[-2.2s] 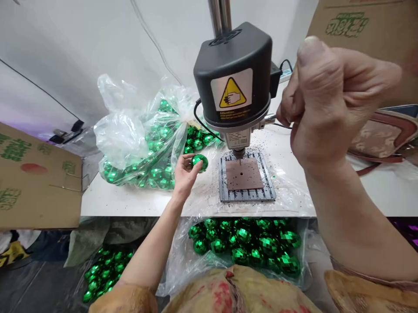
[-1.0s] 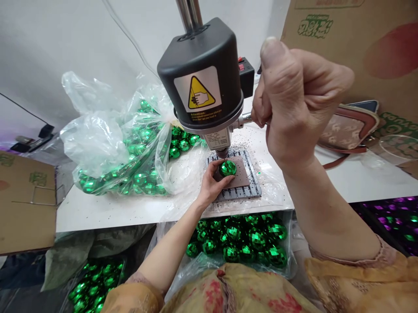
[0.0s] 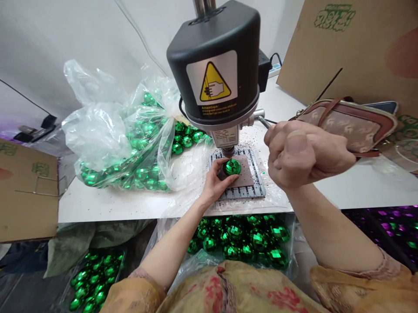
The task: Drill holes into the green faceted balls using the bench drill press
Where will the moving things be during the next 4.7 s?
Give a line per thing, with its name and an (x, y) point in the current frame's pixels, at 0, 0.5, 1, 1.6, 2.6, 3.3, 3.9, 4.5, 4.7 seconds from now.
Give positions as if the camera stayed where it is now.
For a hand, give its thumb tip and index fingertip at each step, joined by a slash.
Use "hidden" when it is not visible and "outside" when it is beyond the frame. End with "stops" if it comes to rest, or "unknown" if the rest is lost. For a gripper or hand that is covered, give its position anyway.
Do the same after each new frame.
green faceted ball: (233, 167) (231, 168) (241, 234) hidden hidden hidden hidden hidden hidden
green faceted ball: hidden hidden hidden hidden (182, 141) (224, 163) (229, 166) (232, 167) (233, 167)
drill press lever with red knob: (265, 123) (269, 120) (272, 122) (266, 123) (264, 116) (277, 114) (277, 114) (272, 114) (270, 119)
left hand: (239, 174)/(229, 159) (239, 173)/(228, 160) (248, 243)/(247, 225) (245, 244)/(243, 224) (186, 138)/(181, 136) (228, 169)/(220, 156) (236, 173)/(226, 159) (240, 173)/(230, 159) (241, 174)/(230, 159)
right hand: (287, 139)/(290, 165) (308, 66)/(290, 136) unknown

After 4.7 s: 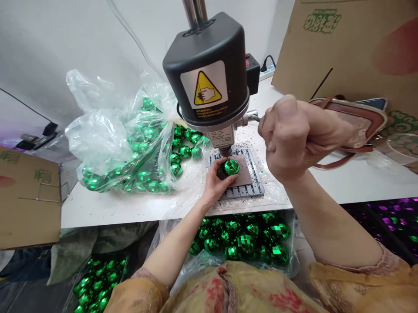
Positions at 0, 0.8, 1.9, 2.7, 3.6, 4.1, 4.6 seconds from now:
green faceted ball: hidden hidden hidden (185, 148) (225, 162) (229, 168) (230, 167)
left hand: (239, 174)/(228, 159) (239, 174)/(227, 160) (226, 248)/(224, 226) (178, 145)/(182, 140) (227, 167)/(218, 159) (234, 176)/(226, 163) (235, 175)/(226, 161)
right hand: (281, 106)/(277, 149) (269, 139)/(281, 162) unknown

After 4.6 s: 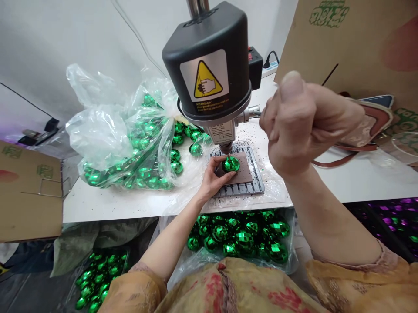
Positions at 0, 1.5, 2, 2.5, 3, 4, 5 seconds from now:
green faceted ball: (231, 164) (224, 167) (197, 238) hidden hidden hidden hidden
green faceted ball: (195, 150) (195, 150) (195, 150) (195, 152) (200, 159) (231, 164) (231, 165)
drill press lever with red knob: (260, 112) hidden hidden (251, 114) (251, 112) (259, 110) (259, 116)
left hand: (236, 172)/(227, 158) (229, 173)/(218, 163) (204, 252)/(207, 239) (195, 155)/(196, 146) (195, 156)/(196, 151) (237, 170)/(229, 155) (238, 171)/(229, 157)

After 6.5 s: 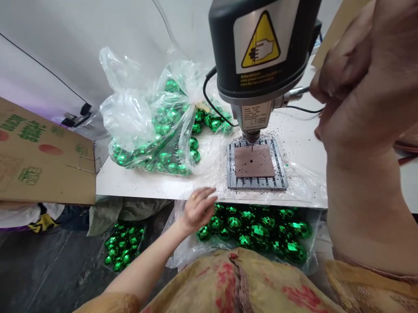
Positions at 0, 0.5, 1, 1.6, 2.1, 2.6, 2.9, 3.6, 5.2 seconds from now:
green faceted ball: (194, 157) (197, 145) (226, 153) (244, 147) (251, 150) (254, 154) (254, 155) (253, 154) hidden
drill press lever with red knob: (304, 90) (311, 82) (319, 77) (328, 74) (332, 74) (331, 74) (331, 73) (313, 87) hidden
left hand: (213, 202)/(220, 197) (205, 147)/(203, 141) (224, 148)/(222, 144) (246, 149)/(234, 143) (252, 155)/(243, 143) (257, 164)/(249, 148) (258, 162)/(249, 148) (258, 163)/(249, 148) (226, 236)/(228, 217)

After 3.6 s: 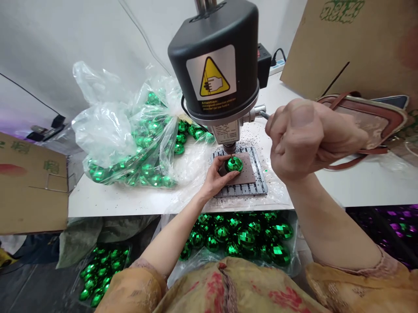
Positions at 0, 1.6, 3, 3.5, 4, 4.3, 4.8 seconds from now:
green faceted ball: (179, 149) (179, 149) (215, 158) (227, 160) (232, 162) (234, 165) (234, 165)
left hand: (239, 173)/(231, 158) (215, 250)/(216, 229) (216, 157)/(214, 152) (230, 161)/(224, 152) (237, 169)/(228, 155) (240, 174)/(232, 158) (240, 174)/(232, 157)

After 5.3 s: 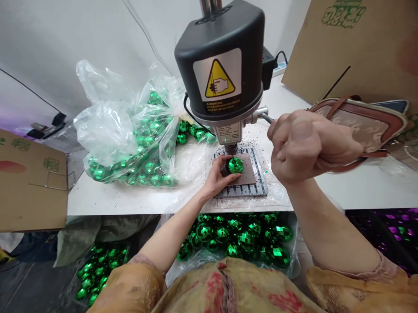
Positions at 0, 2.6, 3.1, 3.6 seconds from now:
drill press lever with red knob: (267, 118) (286, 66) stops
clear plastic bag of green balls: (234, 241) (231, 242) (230, 250) (227, 280)
left hand: (241, 175)/(233, 158) (177, 245)/(170, 242) (178, 259)/(174, 260) (147, 259)/(149, 249)
right hand: (292, 128)/(293, 156) (331, 250)/(340, 238) (305, 240)/(301, 232) (366, 254)/(358, 252)

